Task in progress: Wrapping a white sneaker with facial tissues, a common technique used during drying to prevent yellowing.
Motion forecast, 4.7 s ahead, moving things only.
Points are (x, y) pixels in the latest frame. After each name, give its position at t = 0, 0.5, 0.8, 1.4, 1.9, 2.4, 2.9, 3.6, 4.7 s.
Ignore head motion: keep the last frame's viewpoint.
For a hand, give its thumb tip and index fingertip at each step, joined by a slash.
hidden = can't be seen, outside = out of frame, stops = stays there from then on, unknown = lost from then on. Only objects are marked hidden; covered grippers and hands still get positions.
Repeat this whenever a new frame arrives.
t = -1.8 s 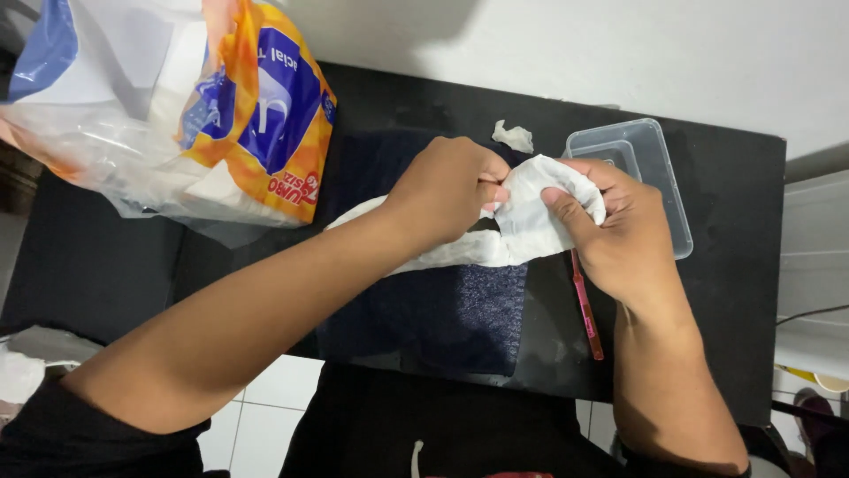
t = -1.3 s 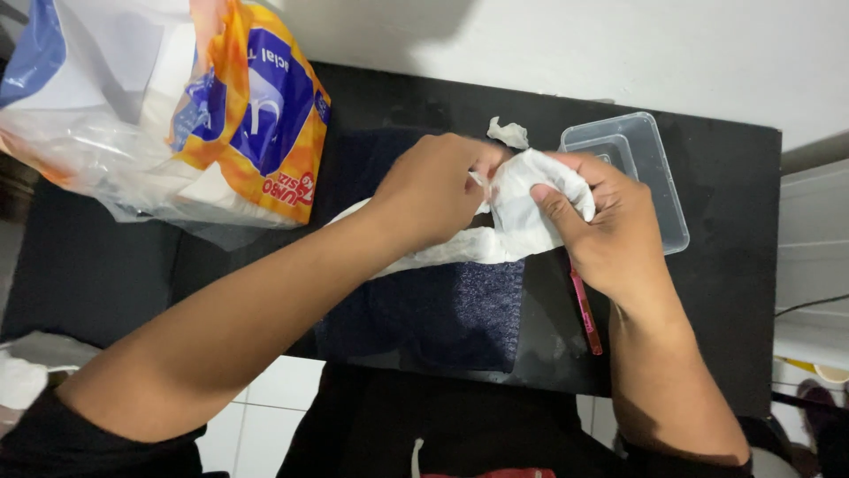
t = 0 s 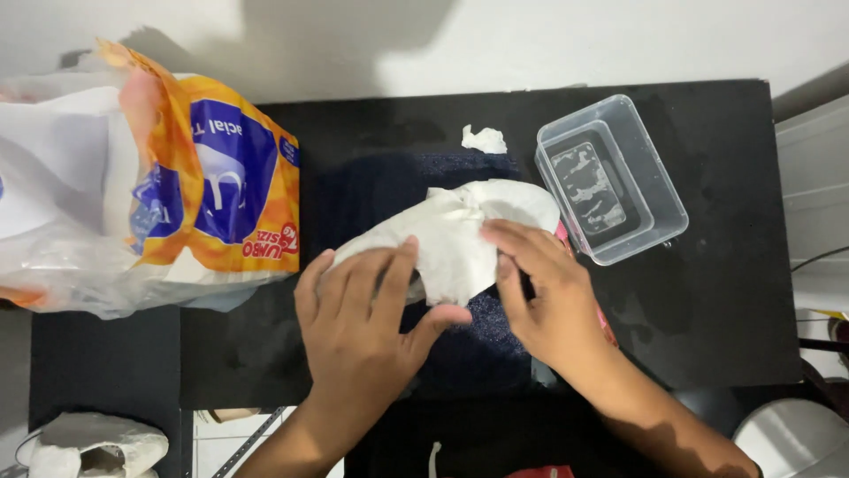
white sneaker: (438, 236) (399, 272) (399, 272) (399, 272) (399, 272) (399, 272) (399, 272) (399, 272) (460, 222)
white facial tissue: (454, 250) (461, 263) (461, 263) (461, 263) (461, 263) (461, 263) (461, 263) (461, 263) (493, 235)
white facial tissue: (56, 166) (56, 166) (50, 154) (341, 151) (442, 80) (536, 141) (535, 171) (628, 186) (639, 214)
left hand: (467, 311)/(408, 247) (377, 441)/(361, 388) outside/(346, 444) (335, 310)/outside (349, 23)/(394, 14) (479, 206)/(331, 18) (484, 238)/(438, 167) (511, 172)/(501, 169) (510, 274)/(483, 256)
right hand: (508, 257)/(487, 228) (357, 199)/(323, 181) (92, 157)/(42, 70) outside (532, 51)/(486, 6) (664, 110)/(679, 86) (637, 149)/(645, 128) (644, 284)/(639, 100) (640, 259)/(640, 215)

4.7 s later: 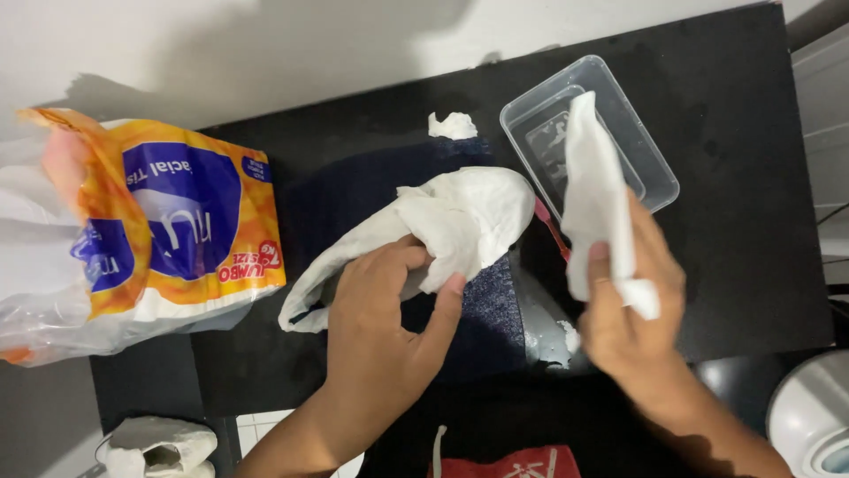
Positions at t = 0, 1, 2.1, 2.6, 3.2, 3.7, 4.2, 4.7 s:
white sneaker: (405, 232) (395, 230) (399, 260) (397, 263) (396, 265) (410, 255) stops
white facial tissue: (444, 239) (423, 204) (436, 221) (434, 243) (438, 248) (469, 217) (460, 206) hidden
white facial tissue: (597, 199) (454, 231) (498, 217) (535, 196) (541, 192) (503, 230) (496, 210) (486, 198)
left hand: (455, 282)/(431, 265) (462, 285)/(451, 263) (408, 214)/(427, 164) (349, 240)/(385, 230) (370, 265)/(413, 220) (434, 176)/(446, 170) (416, 182)/(440, 147) (404, 163)/(425, 156)
right hand: (598, 249)/(599, 200) (439, 291)/(460, 199) (533, 251)/(501, 251) (617, 219)/(579, 173) (561, 205)/(555, 170) (476, 248)/(485, 204) (464, 225)/(474, 187) (493, 233)/(505, 214)

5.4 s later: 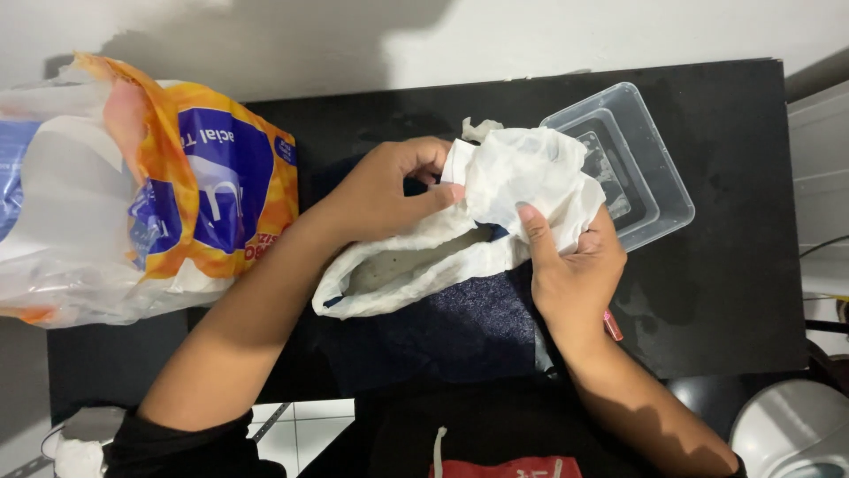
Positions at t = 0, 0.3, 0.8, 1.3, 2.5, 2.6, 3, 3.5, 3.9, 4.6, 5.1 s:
white facial tissue: (524, 183) (525, 181) (520, 181) (518, 173) (512, 184) (509, 190) (518, 188) (523, 196) (505, 197) (521, 211) (489, 203)
left hand: (462, 194)/(458, 190) (464, 199)/(452, 194) (461, 210)/(445, 206) (472, 219)/(472, 216) (457, 183)/(463, 203) (449, 173)/(461, 189) (475, 181)/(475, 192) (477, 183)/(462, 207) (471, 212)/(457, 203) (502, 243)/(445, 182) (483, 202)/(450, 155)
right hand: (522, 205)/(555, 198) (526, 204)/(584, 189) (529, 200)/(580, 204) (530, 219)/(538, 217) (575, 202)/(579, 173) (584, 208)/(587, 159) (556, 197)/(567, 167) (572, 193)/(569, 161) (540, 171)/(545, 167) (575, 158)/(540, 192) (505, 179)/(497, 148)

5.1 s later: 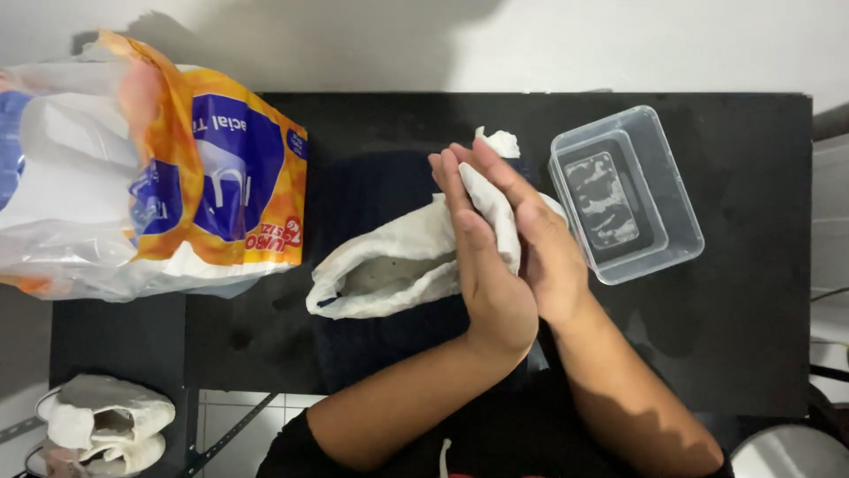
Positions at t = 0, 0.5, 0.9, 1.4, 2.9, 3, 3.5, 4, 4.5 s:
white sneaker: (427, 255) (427, 250) (427, 251) (421, 256) (410, 261) (422, 258) (411, 261) (409, 262) (447, 269)
white facial tissue: (494, 215) (511, 213) (514, 209) (499, 223) (481, 245) (489, 234) (479, 231) (499, 239) (498, 250)
left hand: (488, 213)/(460, 163) (485, 215)/(454, 155) (480, 197)/(446, 154) (451, 210)/(434, 154) (435, 214)/(439, 148) (466, 220)/(448, 155) (465, 222)/(472, 166) (465, 228)/(481, 171) (471, 217)/(489, 216)
right hand: (512, 193)/(507, 160) (515, 192)/(508, 156) (510, 184)/(505, 146) (523, 188)/(517, 144) (525, 203)/(512, 142) (517, 199)/(504, 136) (526, 205)/(510, 135) (524, 259)/(523, 244) (524, 261)/(527, 235)

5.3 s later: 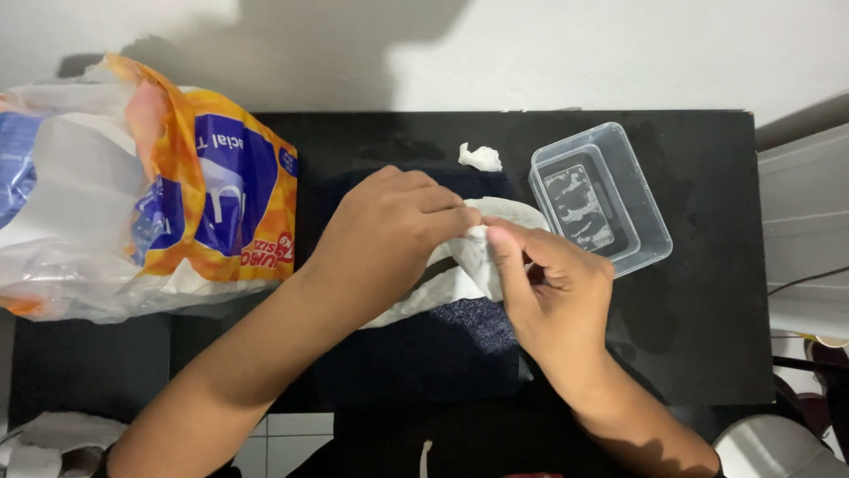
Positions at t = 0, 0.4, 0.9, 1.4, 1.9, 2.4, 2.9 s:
white sneaker: (435, 279) (430, 278) (427, 277) (424, 271) (426, 260) stops
white facial tissue: (478, 259) (479, 258) (471, 261) (477, 249) (482, 243) stops
white facial tissue: (77, 186) (77, 186) (77, 186) (77, 186) (77, 186) (86, 195) (246, 302)
left hand: (435, 222)/(471, 229) (469, 235)/(472, 239) (440, 219)/(468, 222) (444, 217)/(459, 206) (375, 294)/(355, 257) (40, 221)/outside (59, 210)/(143, 209)
right hand: (495, 235)/(484, 228) (502, 235)/(485, 240) (479, 238)/(482, 238) (493, 255)/(491, 242) (524, 277)/(515, 215) (569, 240)/(570, 215) (533, 317)/(568, 149)

